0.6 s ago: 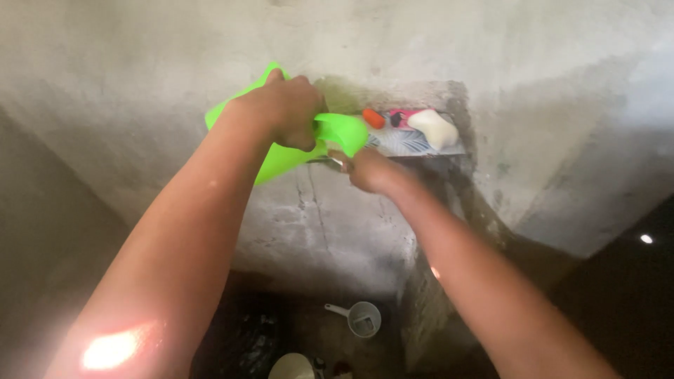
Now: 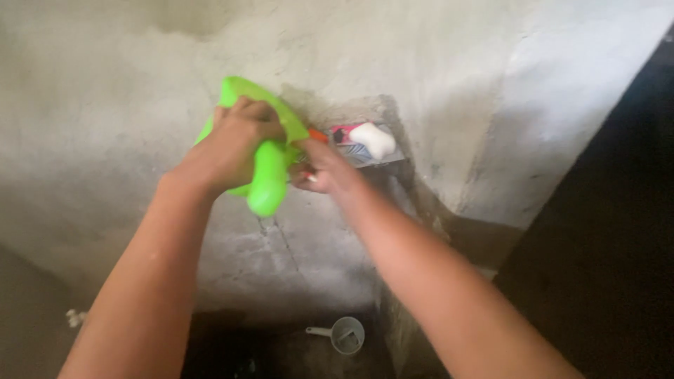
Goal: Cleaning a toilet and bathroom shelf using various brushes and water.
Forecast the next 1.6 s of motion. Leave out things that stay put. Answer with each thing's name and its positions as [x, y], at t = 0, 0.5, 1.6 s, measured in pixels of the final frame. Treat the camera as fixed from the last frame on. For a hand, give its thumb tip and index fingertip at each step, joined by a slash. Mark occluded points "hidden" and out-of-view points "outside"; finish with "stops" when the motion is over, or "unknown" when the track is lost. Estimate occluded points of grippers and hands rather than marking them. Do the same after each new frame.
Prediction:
green plastic water dipper: [258, 135] [263, 142] [229, 142]
small white-handled brush: [309, 177] hidden [340, 210]
left hand: [270, 162]/[287, 137] [248, 166]/[276, 162] [284, 208]/[252, 186]
right hand: [292, 124]/[283, 137] [294, 149]/[290, 148] [326, 192]/[315, 170]

